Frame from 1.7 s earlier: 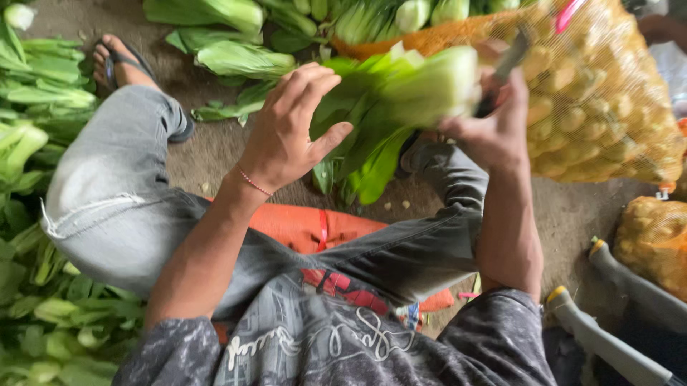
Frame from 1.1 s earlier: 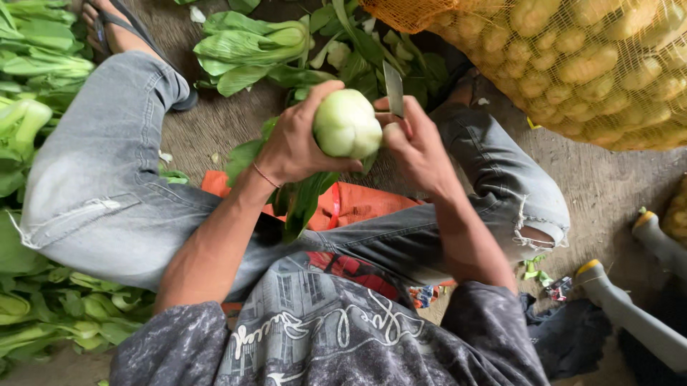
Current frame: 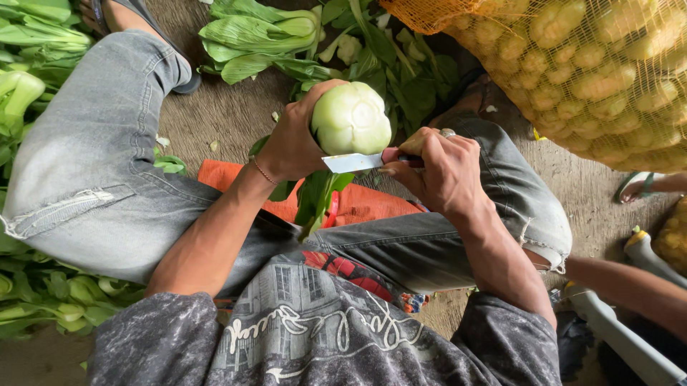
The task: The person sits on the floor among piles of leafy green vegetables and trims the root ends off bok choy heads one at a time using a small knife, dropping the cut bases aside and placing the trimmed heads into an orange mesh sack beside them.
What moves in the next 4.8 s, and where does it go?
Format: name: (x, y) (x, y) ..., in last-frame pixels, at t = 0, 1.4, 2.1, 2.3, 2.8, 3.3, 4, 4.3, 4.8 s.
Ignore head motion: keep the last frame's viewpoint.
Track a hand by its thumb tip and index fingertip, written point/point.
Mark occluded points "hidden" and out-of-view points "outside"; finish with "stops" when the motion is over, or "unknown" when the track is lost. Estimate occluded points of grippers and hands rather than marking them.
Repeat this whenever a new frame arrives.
small knife with red handle: (370, 161) (368, 143) (383, 157) (383, 153) (419, 128) (412, 114) (390, 117) (391, 138) (386, 144)
bok choy head: (349, 120) (349, 120) (353, 158) (353, 156) (355, 140) (365, 149) (353, 129) outside hidden
left hand: (362, 158)/(347, 86) (358, 171)/(348, 91) (354, 199)/(361, 127) (355, 199)/(364, 127) (358, 187)/(346, 111) (353, 112)/(336, 98) (345, 102)/(348, 110) outside outside
right hand: (380, 170)/(410, 151) (381, 152)/(404, 141) (383, 170)/(409, 155) (384, 168)/(409, 153) (399, 161)/(396, 136) (375, 153)/(383, 133) (382, 124)/(377, 136) (372, 124)/(366, 118) (366, 151)/(363, 134)

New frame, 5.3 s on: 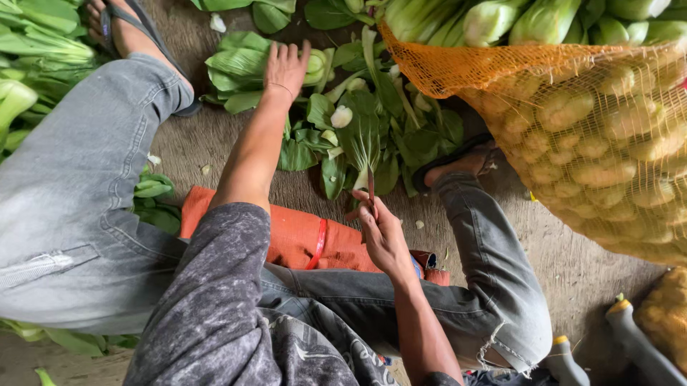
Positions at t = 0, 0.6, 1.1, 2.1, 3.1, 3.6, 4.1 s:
small knife with red handle: (371, 195) (388, 212) (341, 240) (431, 173) (443, 184) (487, 212) (485, 221)
bok choy head: (263, 66) (356, 131) (335, 189) (327, 209) hidden hidden hidden
left hand: (305, 79)/(311, 27) (364, 188)/(362, 107) (334, 230)/(340, 181) (321, 263)/(344, 191) outside (259, 0)/outside outside
right hand: (363, 209)/(357, 196) (396, 228)/(404, 217) (347, 249)/(373, 235) (438, 188)/(433, 193) (454, 192)/(416, 195) (492, 222)/(449, 214) (496, 227)/(456, 212)

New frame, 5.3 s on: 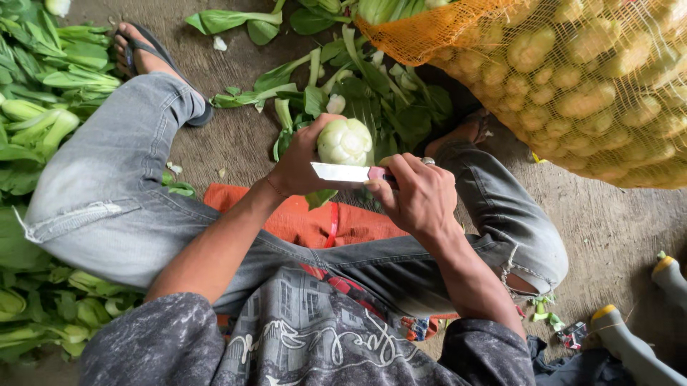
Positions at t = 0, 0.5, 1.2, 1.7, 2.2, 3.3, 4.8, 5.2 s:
small knife with red handle: (360, 174) (355, 174) (395, 128) (418, 153) (380, 167) (352, 186) (366, 182) (412, 135)
bok choy head: (345, 143) (335, 141) (329, 160) (339, 149) (353, 153) (341, 152) (345, 161) (350, 181)
left hand: (359, 181)/(348, 124) (356, 182)/(341, 129) (354, 189)/(336, 136) (327, 143)/(340, 115) (358, 195)/(361, 148) (348, 203)/(354, 164) (349, 208)/(349, 160) (349, 229)/(357, 177)
right hand: (368, 180)/(383, 171) (360, 181)/(377, 169) (402, 140)/(413, 155) (395, 164)/(400, 140) (374, 184)/(377, 146) (362, 188)/(393, 162) (367, 193)/(398, 182) (419, 146)/(433, 149)

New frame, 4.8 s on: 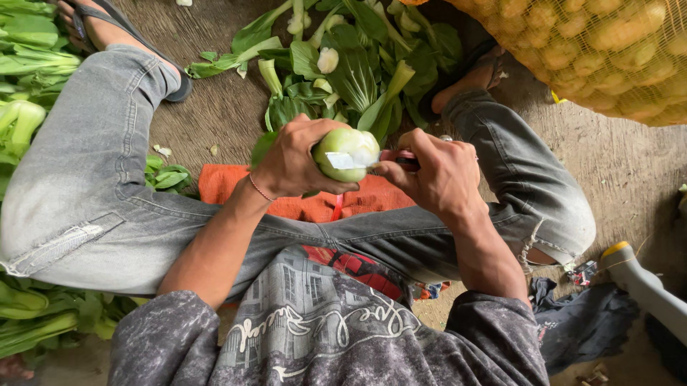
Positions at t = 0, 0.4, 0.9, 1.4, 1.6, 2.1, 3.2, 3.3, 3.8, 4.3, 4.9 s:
small knife with red handle: (370, 159) (420, 97) (395, 119) (478, 80) (424, 84) (395, 103) (448, 123) (445, 123) (461, 117) (403, 114) (367, 122)
bok choy head: (346, 154) (352, 176) (356, 143) (398, 131) (380, 148) hidden hidden hidden hidden hidden hidden
bok choy head: hidden hidden hidden outside outside outside outside outside outside (340, 140) (301, 106)
left hand: (354, 190)/(349, 136) (356, 214)/(360, 156) (371, 172)/(358, 118) (393, 163)/(379, 104) (388, 124)/(388, 111) outside outside outside outside (365, 155)/(350, 84) (351, 133)/(325, 80)
right hand: (373, 171)/(407, 155) (429, 109)/(444, 111) (366, 160)/(369, 118) (432, 110)/(432, 95) (408, 100)/(395, 105) (379, 114)/(370, 100) (419, 144)/(414, 127) (417, 146)/(413, 128) (431, 140)/(427, 116) (370, 146)/(377, 108) (383, 129)/(392, 113)

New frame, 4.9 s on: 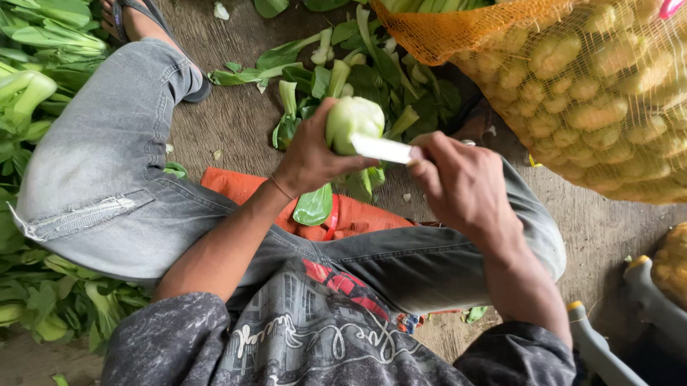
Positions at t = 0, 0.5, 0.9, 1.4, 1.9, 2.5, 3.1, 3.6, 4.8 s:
small knife with red handle: (392, 151) (369, 170) (374, 169) (371, 187) (423, 137) (441, 137) (460, 156) (470, 146) (508, 192)
bok choy head: (354, 125) (355, 129) (364, 134) (370, 152) (378, 182) (370, 146) (347, 176) (24, 59) hidden
left hand: (373, 159)/(357, 109) (374, 166)/(357, 116) (374, 173)/(361, 122) (366, 184)/(360, 133) (368, 196)/(369, 154) (374, 182)/(363, 127) (359, 141)/(350, 145) (95, 78)/(23, 79) (406, 11)/outside
right hand: (407, 160)/(415, 147) (378, 178)/(395, 164) (383, 177)/(398, 165) (376, 192)/(400, 182) (433, 144)/(443, 155) (405, 163)/(420, 141) (432, 154)/(445, 119) (446, 148)/(458, 115) (478, 190)/(495, 155)

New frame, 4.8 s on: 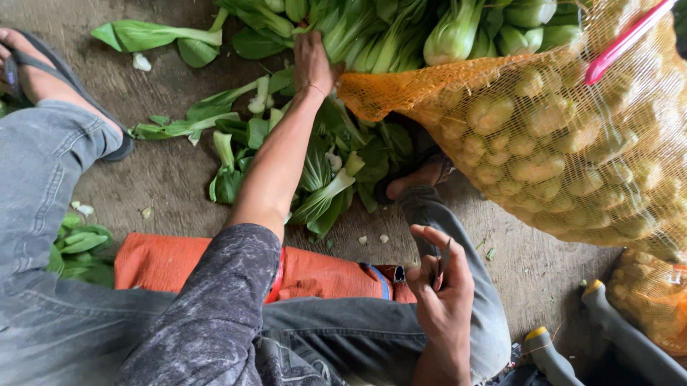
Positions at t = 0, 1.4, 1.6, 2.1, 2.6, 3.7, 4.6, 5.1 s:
small knife with red handle: (440, 273) (329, 234) (325, 236) (313, 261) (294, 270) (351, 221) (387, 250) (367, 276)
bok choy head: (341, 30) (290, 258) (286, 251) (263, 249) (273, 264) (38, 82) hidden hidden
left hand: (346, 59)/(319, 23) (306, 274)/(301, 206) (293, 266)/(303, 209) (290, 277)/(296, 225) (293, 284)/(301, 237) outside (325, 52)/(312, 49) (340, 40)/(320, 15)
right hand: (411, 268)/(426, 233) (304, 264)/(333, 235) (326, 258)/(344, 247) (318, 266)/(334, 256) (294, 282)/(334, 273) (357, 235)/(356, 236) (396, 262)/(401, 263) (374, 287)/(382, 275)

